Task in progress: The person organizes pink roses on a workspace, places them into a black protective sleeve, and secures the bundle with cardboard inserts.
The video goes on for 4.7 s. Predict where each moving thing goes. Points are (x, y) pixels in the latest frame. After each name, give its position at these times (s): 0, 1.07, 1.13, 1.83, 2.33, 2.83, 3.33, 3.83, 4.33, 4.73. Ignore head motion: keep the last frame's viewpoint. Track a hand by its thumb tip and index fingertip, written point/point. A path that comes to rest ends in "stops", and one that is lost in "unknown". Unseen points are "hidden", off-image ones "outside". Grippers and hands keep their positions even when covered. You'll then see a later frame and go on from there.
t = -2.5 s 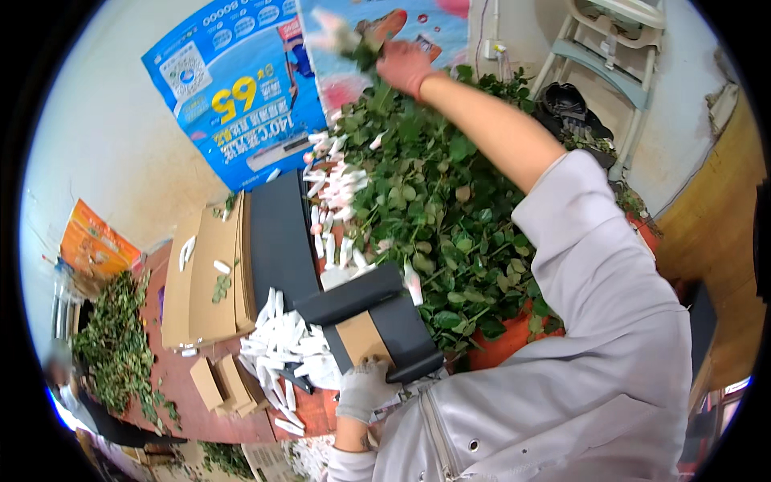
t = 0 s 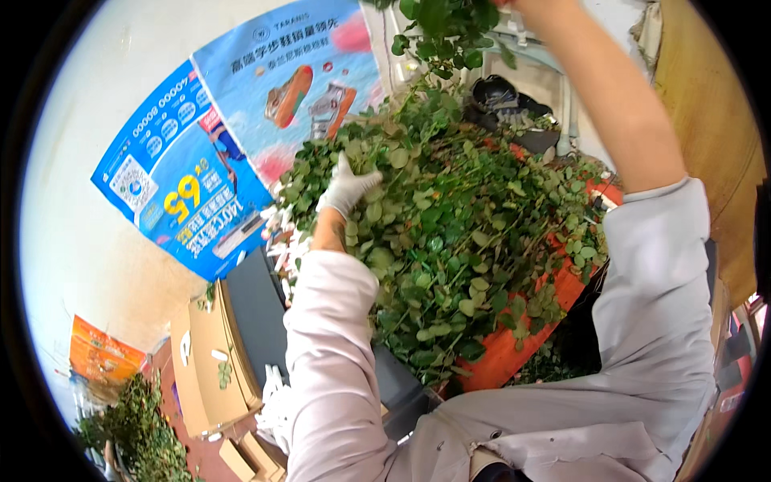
bunch of pink roses: hidden (335, 260) (334, 262) (366, 276) (400, 290) (363, 389) (362, 398) (363, 407) (359, 401) (356, 397)
left hand: (371, 178)/(344, 158) (328, 233)/(340, 237) (327, 228)/(339, 234) (320, 244)/(314, 243) (367, 416)/(356, 396) (396, 426)/(387, 415) (332, 427)/(330, 414) (349, 413)/(341, 403) (338, 425)/(329, 415) (362, 418)/(350, 396)

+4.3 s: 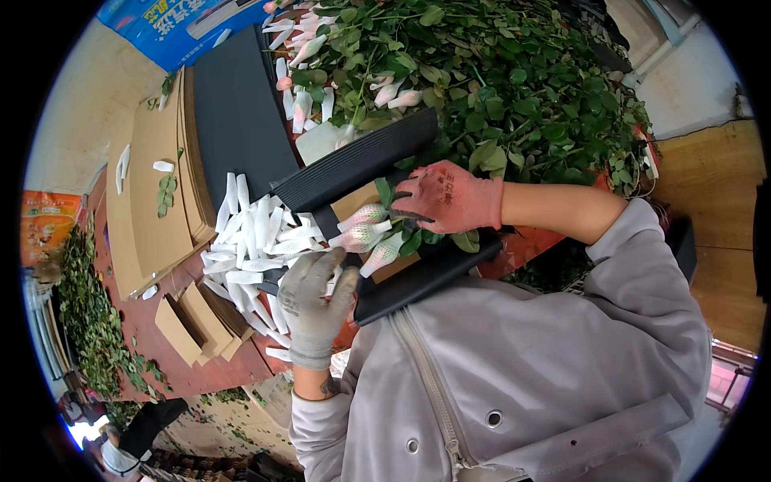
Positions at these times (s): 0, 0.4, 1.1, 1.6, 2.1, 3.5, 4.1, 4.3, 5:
long-stemmed pink rose: hidden (362, 204) (468, 45) (476, 20) (356, 208) hidden hidden hidden hidden
white mesh bud sleeve: hidden (358, 204) (465, 39) (473, 19) (351, 212) hidden hidden hidden hidden
left hand: (352, 272)/(340, 252) (384, 263)/(374, 224) (377, 266)/(379, 238) (378, 265)/(378, 236) (388, 263)/(384, 228) (449, 258)/(464, 215) (444, 209)/(451, 178) (436, 208)/(442, 179) (417, 209)/(416, 185)
right hand: (421, 222)/(398, 204) (426, 205)/(404, 179) (508, 117)/(508, 71) (558, 86)/(542, 47) (418, 224)/(412, 205) (380, 252)/(384, 228) (370, 241)/(370, 222) (374, 245)/(372, 222) (379, 255)/(384, 238)

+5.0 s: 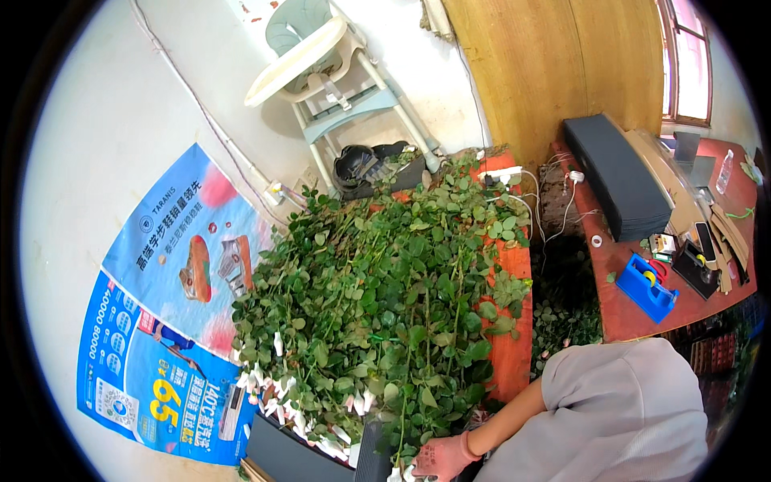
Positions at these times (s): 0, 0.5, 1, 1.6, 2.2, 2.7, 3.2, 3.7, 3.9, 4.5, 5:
long-stemmed pink rose: hidden hidden hidden (303, 285) (308, 455) (452, 470) (455, 478) (455, 476) (456, 475) (454, 480) hidden
white mesh bud sleeve: hidden hidden hidden (302, 271) (306, 437) (450, 474) outside hidden hidden hidden hidden
left hand: (426, 446)/(411, 439) (425, 455)/(411, 449) (424, 461)/(412, 456) (432, 478)/(423, 477) outside/(416, 476) outside outside outside (434, 481)/outside outside outside/(452, 481)
right hand: (434, 480)/(428, 472) (440, 479)/(416, 469) (441, 475)/(418, 468) (349, 297)/(330, 277) (356, 388)/(322, 390) (462, 446)/(446, 454) (466, 447)/(448, 460) (463, 449)/(450, 458) (464, 448)/(449, 458) (452, 457)/(454, 455) (448, 460)/(438, 461)

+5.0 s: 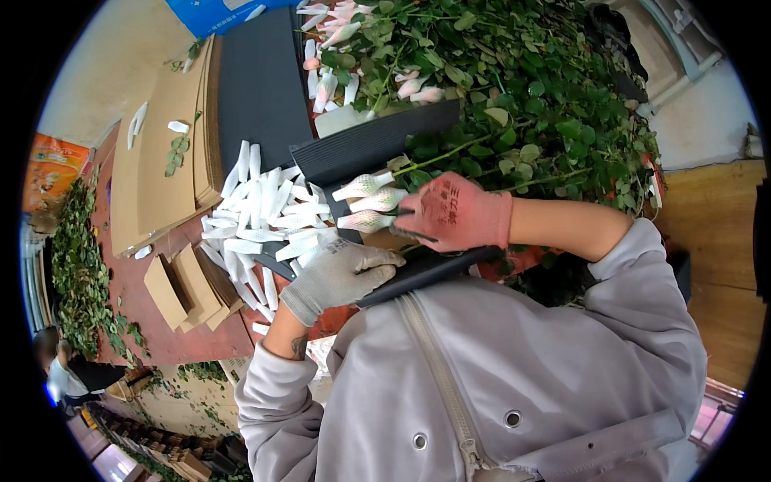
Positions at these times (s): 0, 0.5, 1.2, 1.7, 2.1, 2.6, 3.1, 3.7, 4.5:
long-stemmed pink rose: (369, 221) (382, 238) (377, 240) (373, 240) (377, 243) (382, 238) (383, 237) (379, 235) (377, 238)
white mesh bud sleeve: (365, 221) (378, 239) (368, 244) hidden hidden hidden hidden hidden hidden
left hand: (391, 269)/(397, 262) (389, 271)/(395, 266) (330, 263)/(331, 258) (411, 307)/(391, 266) (372, 257)/(363, 234) (381, 254)/(372, 232) (385, 248)/(375, 242) (316, 242)/(309, 224) (372, 292)/(354, 265)
right hand: (423, 237)/(410, 224) (423, 232)/(399, 223) (416, 234)/(395, 224) (419, 236)/(394, 224) (422, 237)/(396, 227) (420, 235)/(401, 226) (419, 238)/(399, 221) (414, 235)/(399, 225) (413, 235)/(395, 226)

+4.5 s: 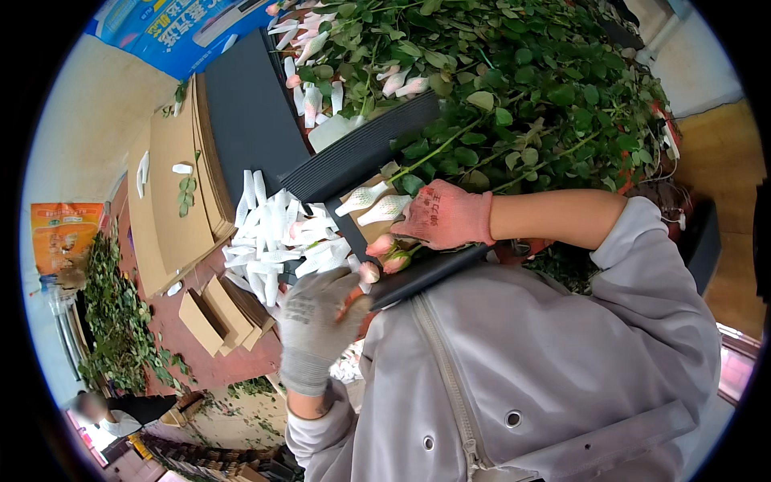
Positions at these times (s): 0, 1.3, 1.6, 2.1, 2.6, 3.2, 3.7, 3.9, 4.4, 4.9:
long-stemmed pink rose: (388, 208) (388, 208) (388, 208) (379, 225) (382, 228) (378, 223) stops
white mesh bud sleeve: (384, 210) (384, 210) (384, 210) (376, 227) (376, 231) hidden hidden hidden hidden hidden
left hand: (381, 301)/(362, 277) (435, 295)/(408, 263) (429, 287)/(401, 251) (433, 287)/(406, 258) (367, 245)/(363, 233) (367, 279)/(355, 251) (437, 285)/(417, 253) (433, 287)/(414, 254) (421, 290)/(412, 262) (425, 289)/(404, 254)
right hand: (421, 234)/(402, 228) (419, 232)/(413, 227) (420, 236)/(406, 222) (415, 223)/(396, 205) (420, 219)/(396, 209) (422, 215)/(400, 198) (417, 214)/(394, 197) (421, 212)/(396, 198) (424, 240)/(407, 225) (423, 235)/(401, 226)

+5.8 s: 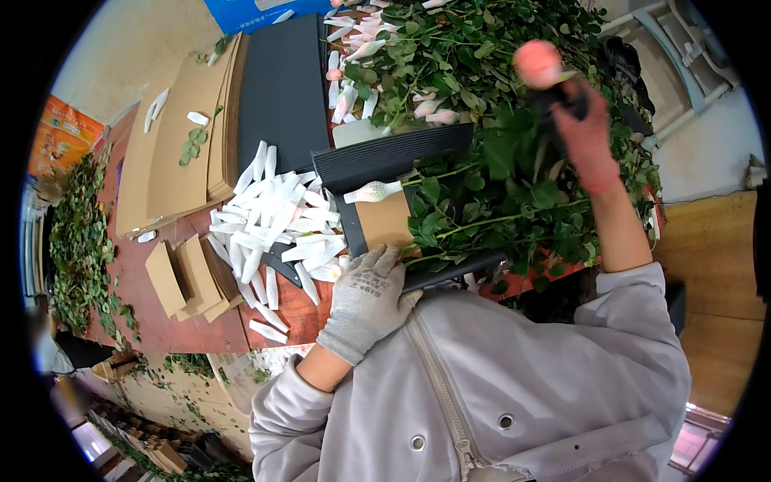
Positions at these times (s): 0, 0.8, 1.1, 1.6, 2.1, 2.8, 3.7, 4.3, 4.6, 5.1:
long-stemmed pink rose: (538, 65) (374, 222) (376, 214) (381, 209) (378, 238) (377, 238) (378, 239) (379, 239) (379, 239) hidden
long-stemmed pink rose: (375, 192) (375, 192) (375, 192) (375, 192) (375, 192) (375, 192) (381, 213) (381, 214) (374, 219) (382, 244)
white mesh bud sleeve: (372, 192) (372, 192) (372, 192) (372, 192) (372, 192) (372, 192) (378, 213) (385, 211) hidden hidden
left hand: (414, 294)/(399, 262) (415, 291)/(401, 260) (375, 231)/(382, 208) (383, 224)/(387, 215) (330, 255)/(325, 236) (400, 294)/(386, 260) (413, 283)/(393, 246) (352, 220)/(352, 213) (303, 232)/(303, 212) (371, 232)/(372, 218)
right hand: (550, 101)/(554, 66) (409, 224)/(401, 212) (408, 215)/(403, 207) (408, 214)/(402, 206) (414, 240)/(399, 216) (417, 235)/(403, 221) (420, 225)/(401, 207) (411, 216)/(391, 205) (409, 216)/(391, 206) (409, 195)/(398, 169)

